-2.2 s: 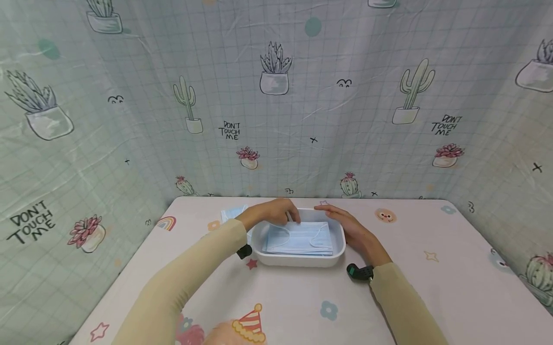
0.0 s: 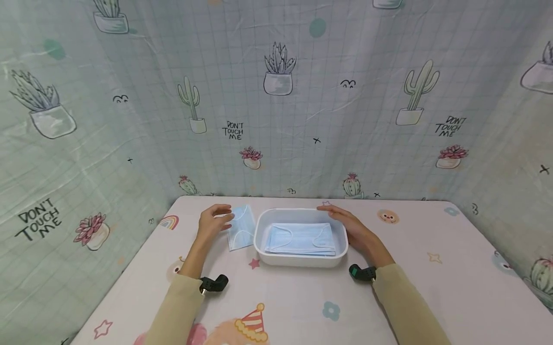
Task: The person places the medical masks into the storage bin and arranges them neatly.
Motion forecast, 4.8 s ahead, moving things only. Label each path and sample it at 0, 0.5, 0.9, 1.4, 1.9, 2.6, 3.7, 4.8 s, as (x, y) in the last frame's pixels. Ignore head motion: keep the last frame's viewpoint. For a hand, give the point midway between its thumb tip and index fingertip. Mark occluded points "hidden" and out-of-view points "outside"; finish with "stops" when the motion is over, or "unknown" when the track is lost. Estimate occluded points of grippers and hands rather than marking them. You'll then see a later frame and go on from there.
light blue medical mask: (241, 227) (241, 227) (241, 227) (240, 226) (237, 228) (231, 226) (229, 230) (225, 228)
left hand: (230, 212) (226, 221) (222, 222) (224, 227) (220, 228) (218, 225) (222, 225) (224, 224)

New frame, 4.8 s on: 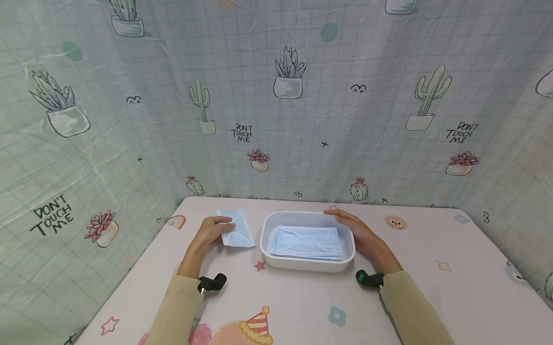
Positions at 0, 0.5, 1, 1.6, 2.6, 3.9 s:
light blue medical mask: (236, 228) (234, 230) (234, 229) (234, 231) (233, 225) (232, 216)
left hand: (230, 225) (229, 226) (231, 226) (230, 229) (228, 223) (227, 214)

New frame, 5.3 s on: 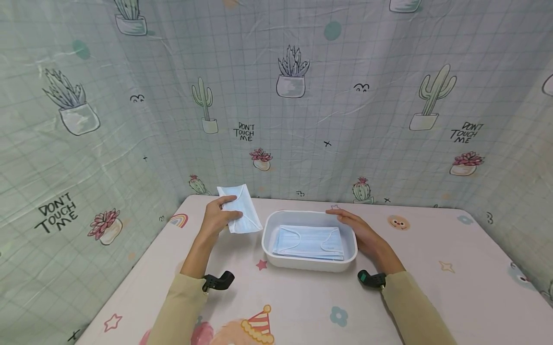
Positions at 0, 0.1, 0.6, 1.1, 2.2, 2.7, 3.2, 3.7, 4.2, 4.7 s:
light blue medical mask: (239, 209) (240, 209) (246, 208) (250, 207) (257, 209) (261, 210) (268, 212) (272, 213) (280, 211) (287, 209)
left hand: (235, 206) (236, 206) (241, 205) (246, 204) (254, 206) (259, 206) (265, 209) (271, 209) (280, 208) (287, 207)

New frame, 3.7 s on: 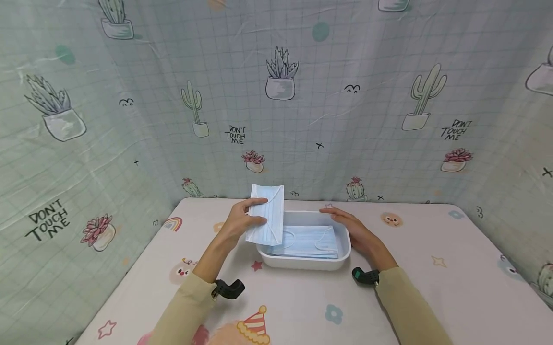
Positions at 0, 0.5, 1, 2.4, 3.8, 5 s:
light blue medical mask: (265, 215) (273, 213) (280, 211) (302, 223) (303, 234) (304, 237)
left hand: (264, 211) (273, 209) (280, 209) (300, 223) stops

